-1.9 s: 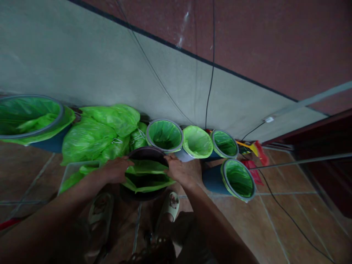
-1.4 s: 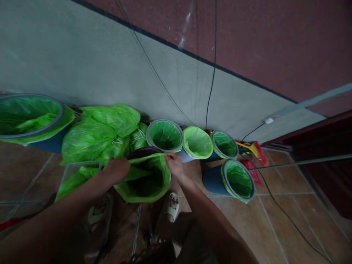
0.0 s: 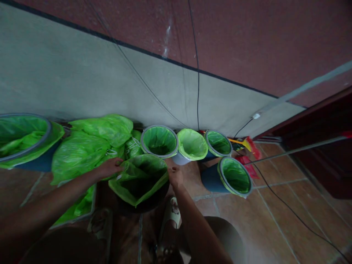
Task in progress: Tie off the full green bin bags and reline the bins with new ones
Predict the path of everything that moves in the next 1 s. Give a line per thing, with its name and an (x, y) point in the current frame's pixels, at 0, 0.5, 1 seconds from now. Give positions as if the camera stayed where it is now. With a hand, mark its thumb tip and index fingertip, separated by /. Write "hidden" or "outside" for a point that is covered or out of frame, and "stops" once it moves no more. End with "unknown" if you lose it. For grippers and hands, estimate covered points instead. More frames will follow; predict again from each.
left hand: (124, 168)/(124, 165) (120, 174)/(121, 170) (112, 178)/(117, 168)

